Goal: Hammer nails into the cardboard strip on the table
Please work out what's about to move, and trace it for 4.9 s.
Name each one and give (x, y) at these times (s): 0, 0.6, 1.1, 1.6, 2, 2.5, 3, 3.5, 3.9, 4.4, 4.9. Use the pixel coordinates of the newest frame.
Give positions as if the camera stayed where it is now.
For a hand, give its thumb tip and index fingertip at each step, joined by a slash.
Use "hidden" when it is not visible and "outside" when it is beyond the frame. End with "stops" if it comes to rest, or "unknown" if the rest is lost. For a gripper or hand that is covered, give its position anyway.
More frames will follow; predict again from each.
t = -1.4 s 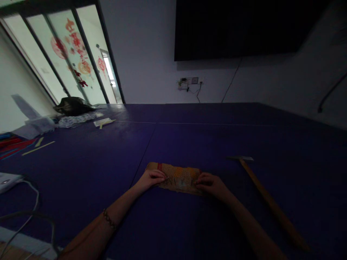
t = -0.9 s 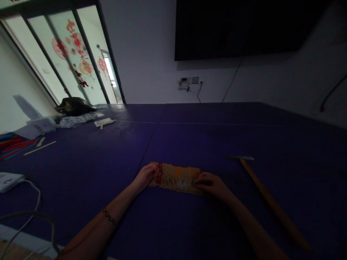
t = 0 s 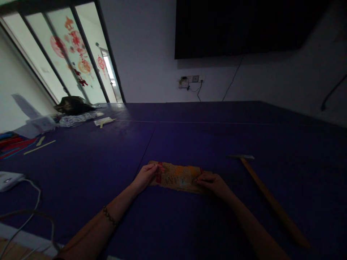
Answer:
bunch of metal nails: (176, 181) (176, 181) (176, 181) (178, 181) (178, 181) (178, 183) (179, 185) (177, 180) (179, 181) (179, 178) (179, 164)
left hand: (159, 167)/(163, 171) (165, 179)/(168, 183) (168, 177)/(170, 182) (172, 185)/(173, 182) (168, 174)/(170, 178) (163, 193)/(172, 194) (163, 205)/(166, 204) (168, 179)/(169, 182) (176, 185)/(176, 179) (174, 178)/(174, 182) (174, 163)/(172, 165)
right hand: (197, 182)/(196, 185) (196, 182)/(195, 185) (196, 182)/(194, 185) (195, 181)/(193, 182) (190, 185)/(189, 187) (191, 183)/(191, 187) (191, 183)/(192, 186) (184, 181)/(182, 185) (182, 182)/(183, 188) (184, 179)/(183, 184) (186, 164)/(187, 169)

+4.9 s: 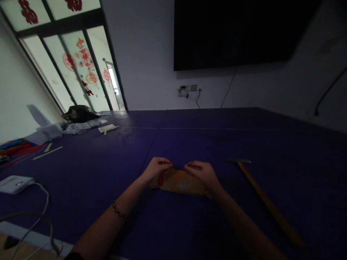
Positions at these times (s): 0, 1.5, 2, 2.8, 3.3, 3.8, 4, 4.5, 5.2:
bunch of metal nails: (178, 167) (184, 156) (181, 159) (175, 148) (178, 151) (177, 151) (179, 150) (181, 148) (172, 147)
left hand: (174, 166)/(172, 169) (183, 161)/(186, 161) (183, 162)/(182, 165) (180, 152)/(178, 156) (186, 157)/(184, 159) (184, 158)/(184, 159) (184, 157)/(184, 160) (184, 152)/(186, 160) (173, 150)/(174, 157)
right hand: (185, 167)/(185, 171) (182, 154)/(182, 156) (180, 156)/(181, 158) (181, 150)/(182, 149) (181, 153)/(178, 152) (179, 153)/(177, 153) (181, 153)/(179, 156) (183, 150)/(180, 149) (174, 156)/(170, 154)

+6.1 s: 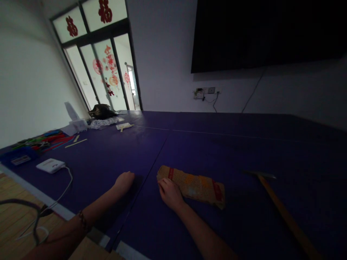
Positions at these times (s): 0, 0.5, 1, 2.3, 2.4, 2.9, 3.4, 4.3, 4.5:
brown cardboard strip with red bands: (190, 186) (190, 186) (190, 186) (190, 186) (189, 185) (195, 191) (185, 166) (135, 154) (135, 155)
left hand: (133, 180)/(133, 184) (137, 183)/(133, 187) (133, 180)/(130, 180) (172, 206)/(170, 204) (184, 213)/(179, 209) (182, 202)/(183, 197) (172, 182)/(170, 174) (129, 162)/(127, 159) (129, 161)/(129, 159)
right hand: (160, 186)/(156, 186) (160, 187)/(157, 188) (160, 187)/(157, 188) (182, 179)/(181, 170) (187, 184)/(186, 174) (188, 184)/(187, 179) (186, 161)/(190, 159) (179, 168)/(180, 168) (177, 169)/(178, 169)

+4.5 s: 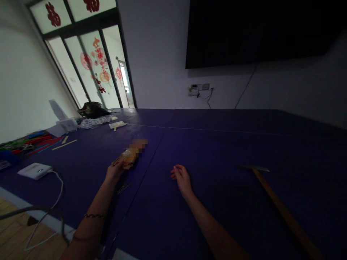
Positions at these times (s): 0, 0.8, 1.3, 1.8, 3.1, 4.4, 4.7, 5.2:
wooden-handled hammer: (278, 203) (278, 203) (279, 205) (244, 206) (132, 177) (136, 174) stops
left hand: (124, 161)/(124, 159) (167, 189)/(174, 185) (161, 180)/(165, 179) (174, 187)/(177, 183) (135, 180)/(134, 177) (138, 179)/(135, 178) (147, 183)/(146, 172) (190, 227)/(198, 211)
right hand: (174, 167)/(175, 167) (193, 169)/(195, 171) (265, 196)/(273, 202) (236, 188)/(235, 195) (222, 198)/(219, 200) (223, 196)/(220, 199) (215, 202)/(215, 209) (180, 231)/(174, 215)

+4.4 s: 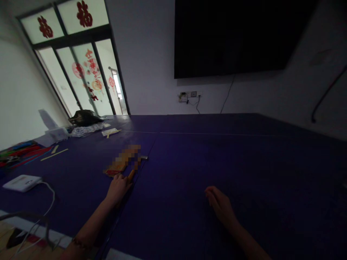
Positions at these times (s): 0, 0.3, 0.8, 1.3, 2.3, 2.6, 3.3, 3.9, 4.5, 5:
left hand: (131, 184)/(128, 183) (139, 186)/(138, 176) (178, 222)/(186, 208) (179, 223)/(186, 206) (180, 223)/(188, 213) (181, 222)/(188, 213) (179, 222)/(187, 211) (180, 223)/(188, 212) (180, 223)/(188, 212) (181, 224)/(189, 215)
right hand: (207, 192)/(205, 195) (200, 197)/(200, 204) (170, 228)/(165, 214) (171, 225)/(167, 214) (169, 217)/(164, 218) (170, 215)/(164, 219) (170, 214)/(166, 222) (170, 217)/(165, 221) stops

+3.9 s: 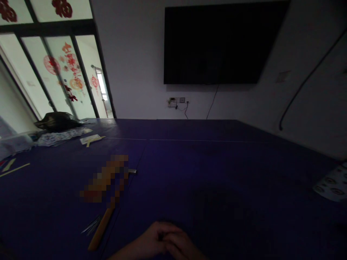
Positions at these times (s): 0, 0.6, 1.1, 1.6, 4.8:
left hand: (177, 254)/(184, 237) (177, 255)/(185, 238) (179, 258)/(186, 243) (172, 253)/(179, 232) unknown

